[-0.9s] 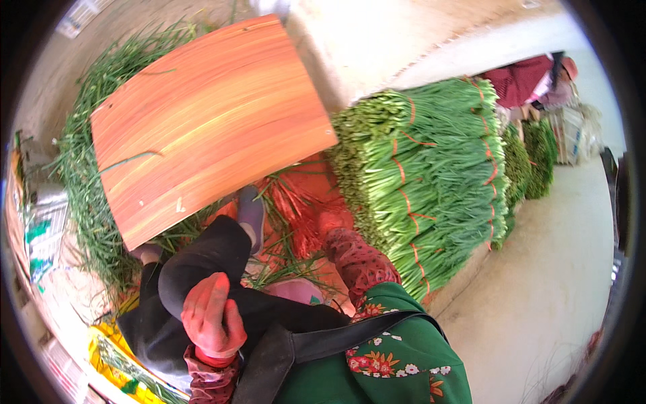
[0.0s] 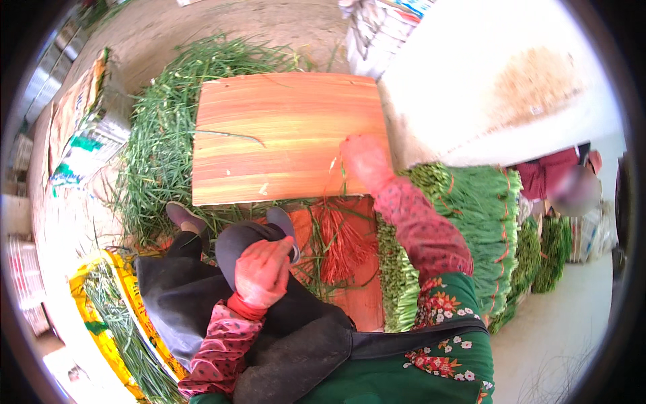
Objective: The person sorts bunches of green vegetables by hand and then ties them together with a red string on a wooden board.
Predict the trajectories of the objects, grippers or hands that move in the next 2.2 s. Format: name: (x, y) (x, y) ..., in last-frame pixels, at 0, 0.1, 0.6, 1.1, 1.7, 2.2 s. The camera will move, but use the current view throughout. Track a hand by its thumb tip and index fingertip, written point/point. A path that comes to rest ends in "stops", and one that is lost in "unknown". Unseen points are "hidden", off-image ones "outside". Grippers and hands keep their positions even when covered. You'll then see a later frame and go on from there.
red string: (330, 174) (314, 154) (286, 145) (299, 144) (305, 141) (284, 141)
thin light-green leaf: (343, 184) (329, 173) (300, 145) (301, 152) (260, 253) (236, 323)
left hand: (284, 258)/(291, 241) (286, 258)/(293, 240) (272, 257)/(271, 235) (290, 191)/(283, 160) (310, 183)/(303, 164) (149, 352)/(136, 350)
right hand: (348, 154)/(348, 155) (333, 133)/(332, 135) (314, 155)/(318, 144) (318, 183)/(317, 178) (305, 151)/(305, 137) (315, 234)/(312, 225)

